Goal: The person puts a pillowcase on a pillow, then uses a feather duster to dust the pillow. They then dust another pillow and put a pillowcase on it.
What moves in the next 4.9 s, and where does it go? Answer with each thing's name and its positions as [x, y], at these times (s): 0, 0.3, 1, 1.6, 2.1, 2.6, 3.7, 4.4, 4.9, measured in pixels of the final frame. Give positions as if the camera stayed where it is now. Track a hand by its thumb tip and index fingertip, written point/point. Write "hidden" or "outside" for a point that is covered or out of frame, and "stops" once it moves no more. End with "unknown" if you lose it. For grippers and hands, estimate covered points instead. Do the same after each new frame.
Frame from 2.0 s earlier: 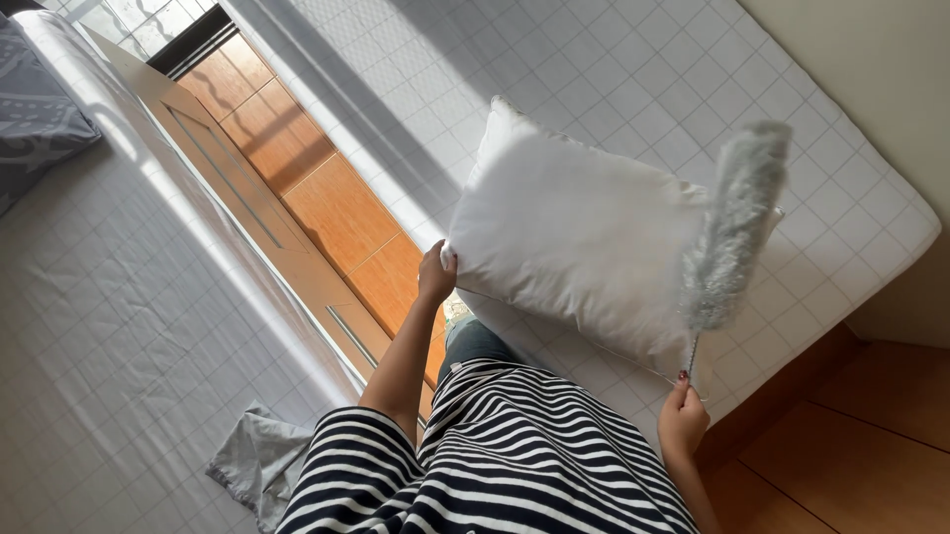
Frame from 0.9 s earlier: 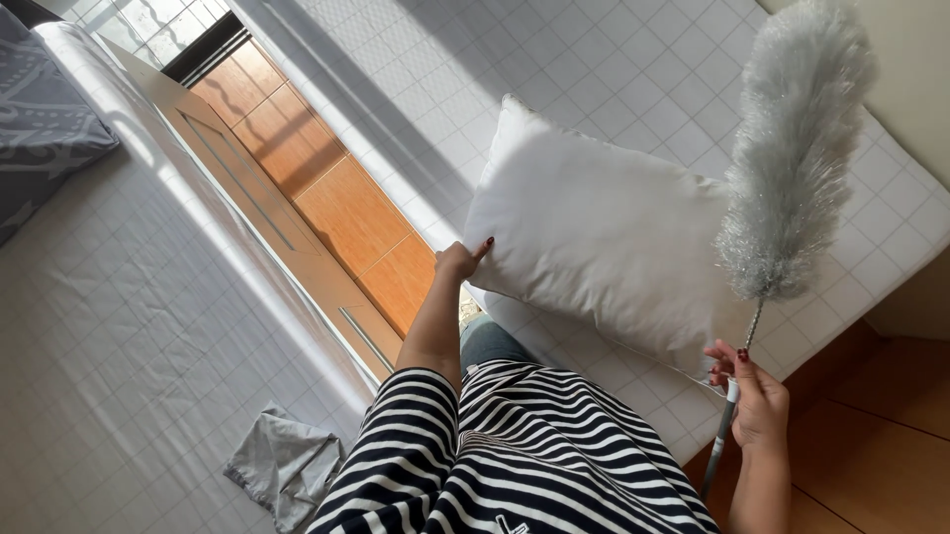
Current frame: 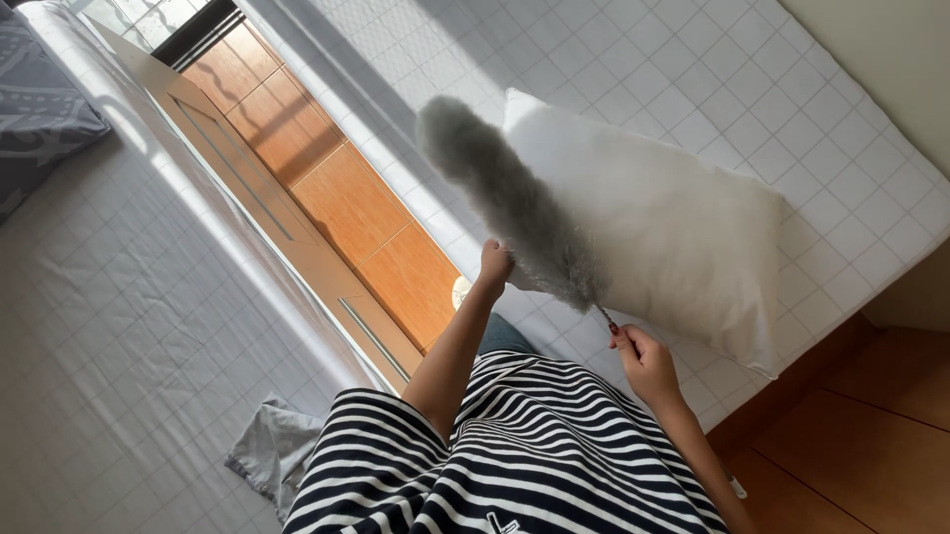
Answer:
white pillow: [646, 230] [646, 242] [651, 246] [642, 264] [643, 261] [642, 263] [626, 263] [632, 259] [635, 263]
grey feather duster: [527, 223] [802, 283] [876, 399] [849, 365] [612, 306] [584, 292] [902, 324] [916, 293] [530, 285]
left hand: [515, 235]/[518, 245] [520, 246]/[530, 262] [507, 261]/[524, 260] [495, 294]/[497, 310] [493, 298]/[498, 316] [535, 288]/[508, 260] [542, 331]/[517, 286] [538, 327]/[512, 283] [529, 334]/[498, 292]
right hand: [614, 330]/[613, 349] [759, 390]/[738, 397] [801, 450]/[778, 454] [800, 433]/[782, 443] [701, 407]/[694, 412] [670, 388]/[664, 392] [882, 384]/[869, 393] [882, 368]/[872, 368] [601, 339]/[600, 338]

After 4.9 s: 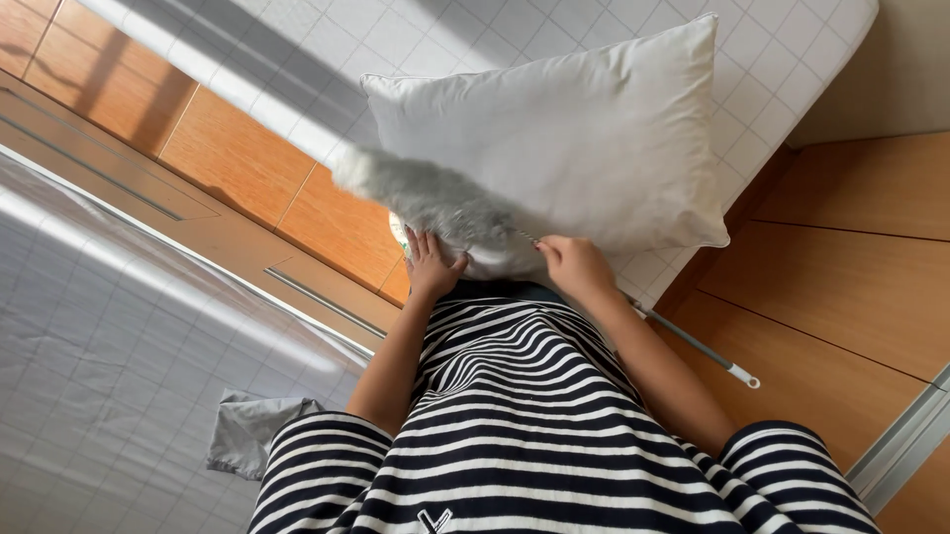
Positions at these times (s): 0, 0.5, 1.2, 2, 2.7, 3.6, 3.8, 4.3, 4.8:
grey feather duster: [453, 208] [542, 139] [389, 224] [495, 132] [394, 293] [488, 218] [467, 296] [576, 219] [449, 290]
left hand: [469, 256]/[425, 220] [447, 281]/[426, 266] [436, 296]/[437, 295] [387, 306]/[390, 299] [386, 319]/[395, 310] [409, 322]/[417, 313] [419, 340]/[427, 328] [423, 363]/[430, 353] [415, 346]/[420, 332]
right hand: [540, 247]/[540, 245] [579, 244]/[580, 250] [504, 275]/[502, 272] [512, 208]/[520, 224] [481, 335]/[480, 323] [554, 299]/[548, 284] [552, 343]/[551, 336] [598, 278]/[597, 279] [555, 375]/[550, 366]

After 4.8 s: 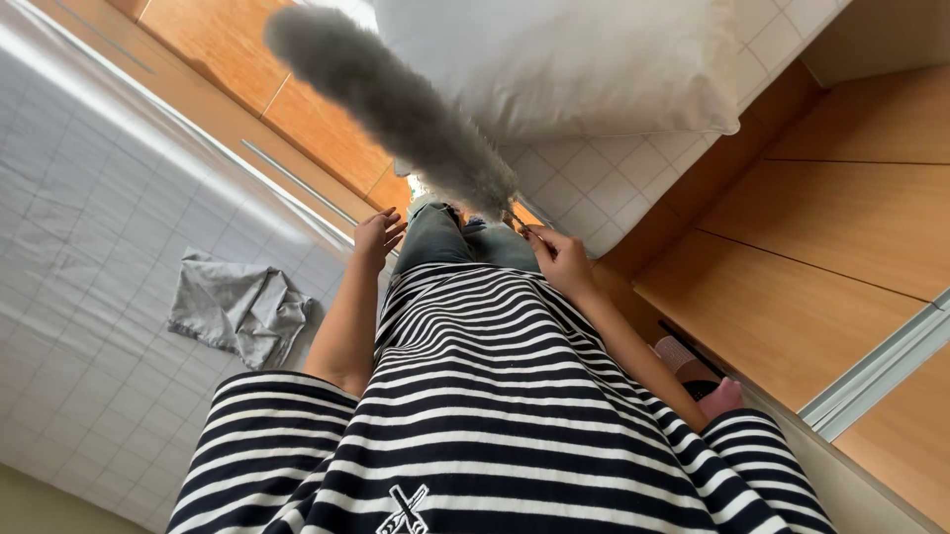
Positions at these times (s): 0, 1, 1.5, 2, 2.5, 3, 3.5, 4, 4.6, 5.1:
white pillow: [557, 44] [559, 17] outside [574, 6] [566, 12] [571, 14] [572, 16] [559, 21] [575, 16] [565, 30]
grey feather duster: [419, 131] [412, 83] [776, 137] [760, 127] [689, 102] [566, 19] [782, 123] [695, 55] [492, 49] [817, 117]
left hand: [386, 219]/[393, 207] [419, 92]/[428, 106] [396, 2]/[428, 27] [397, 32]/[425, 50] [394, 30]/[422, 52] [395, 35]/[421, 58] [397, 39]/[421, 63] [401, 57]/[423, 82] [407, 70]/[425, 98] [408, 87]/[419, 128]
right hand: [526, 239]/[522, 233] [506, 202]/[507, 214] [670, 207]/[653, 203] [692, 220]/[668, 223] [646, 228]/[629, 230] [606, 193]/[597, 193] [692, 215]/[671, 213] [706, 189]/[695, 190] [607, 122]/[607, 127] [752, 142]/[726, 148]

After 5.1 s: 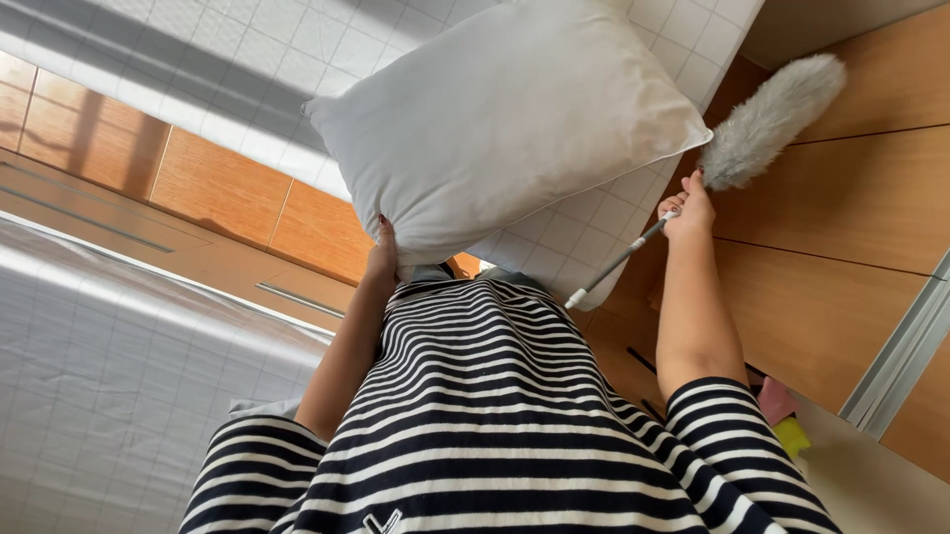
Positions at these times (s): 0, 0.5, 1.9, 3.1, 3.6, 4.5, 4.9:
white pillow: [505, 122] [501, 114] [496, 131] [504, 99] [520, 93] [497, 126] [495, 125]
grey feather duster: [757, 133] [692, 151] [568, 119] [689, 139] [736, 180] [650, 134] [554, 162]
left hand: [382, 216]/[402, 239] [384, 212]/[392, 237] [387, 226]/[377, 212] [376, 201]/[409, 219] [396, 193]/[420, 214] [398, 246]/[411, 261] [402, 247]/[412, 260]
right hand: [705, 168]/[684, 178] [643, 132]/[621, 160] [584, 189]/[572, 181] [638, 239]/[633, 244] [679, 243]/[665, 248] [641, 229]/[629, 230] [626, 257]/[626, 232]

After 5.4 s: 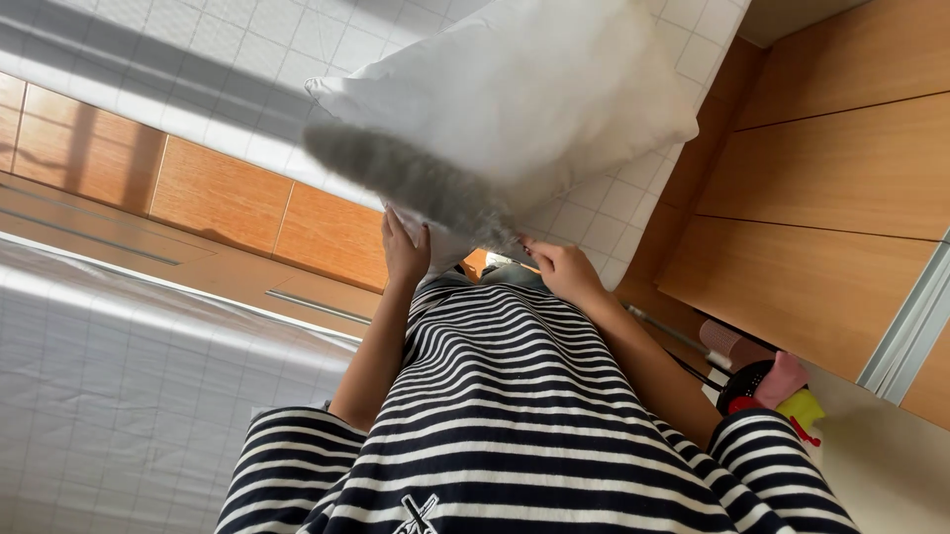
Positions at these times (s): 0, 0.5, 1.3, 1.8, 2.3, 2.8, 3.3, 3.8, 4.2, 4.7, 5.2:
white pillow: [497, 111] [490, 113] [511, 111] [511, 98] [505, 104] stops
grey feather duster: [438, 193] [660, 108] [670, 14] outside [380, 236] [378, 146] [372, 171] [395, 163] [381, 209] [391, 268] [395, 269]
left hand: [422, 235]/[397, 212] [435, 228]/[397, 207] [435, 234]/[403, 208] [433, 233]/[397, 213] [433, 246]/[409, 231] [428, 270]/[413, 258] [426, 280]/[423, 270] [434, 305]/[435, 293] [440, 334]/[436, 328] [409, 334]/[416, 330] [326, 257]/[350, 233]
right hand: [540, 244]/[534, 229] [655, 193]/[659, 177] [697, 107]/[687, 72] [811, 14]/outside [483, 229]/[458, 221] [456, 181]/[441, 175] [445, 199]/[428, 196] [492, 200]/[469, 193] [484, 225]/[454, 220] [495, 259]/[478, 254] [466, 290]/[475, 278]

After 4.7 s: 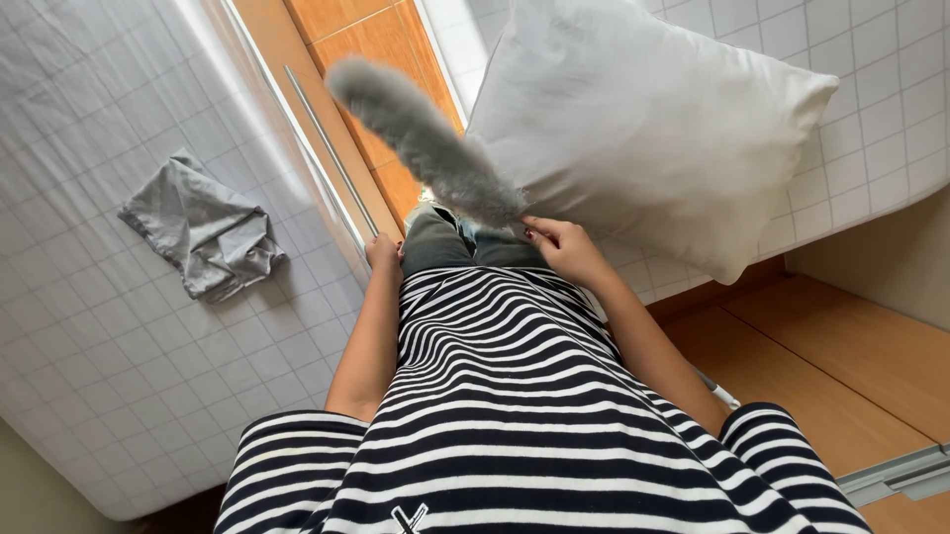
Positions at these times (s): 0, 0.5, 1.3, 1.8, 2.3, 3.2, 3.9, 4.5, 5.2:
white pillow: [638, 141] [638, 141] [634, 142] [659, 123] [656, 134] [621, 137] [644, 125] [640, 132] [640, 132]
grey feather duster: [445, 160] [450, 164] [522, 126] [732, 300] [632, 192] [732, 303] [773, 271] [850, 223] [581, 73]
left hand: [382, 227]/[388, 229] [402, 95]/[437, 98] [503, 137]/[496, 152] [543, 72]/[544, 101] [496, 92]/[495, 121] [457, 141]/[446, 153] [587, 180]/[571, 115] [582, 183]/[573, 118] [540, 198]/[525, 155]
right hand: [534, 236]/[522, 219] [493, 238]/[505, 235] [530, 251]/[537, 253] [668, 311]/[643, 318] [610, 287]/[601, 297] [692, 324]/[663, 334] [729, 303]/[704, 323] [817, 254]/[797, 275] [611, 191]/[611, 220]

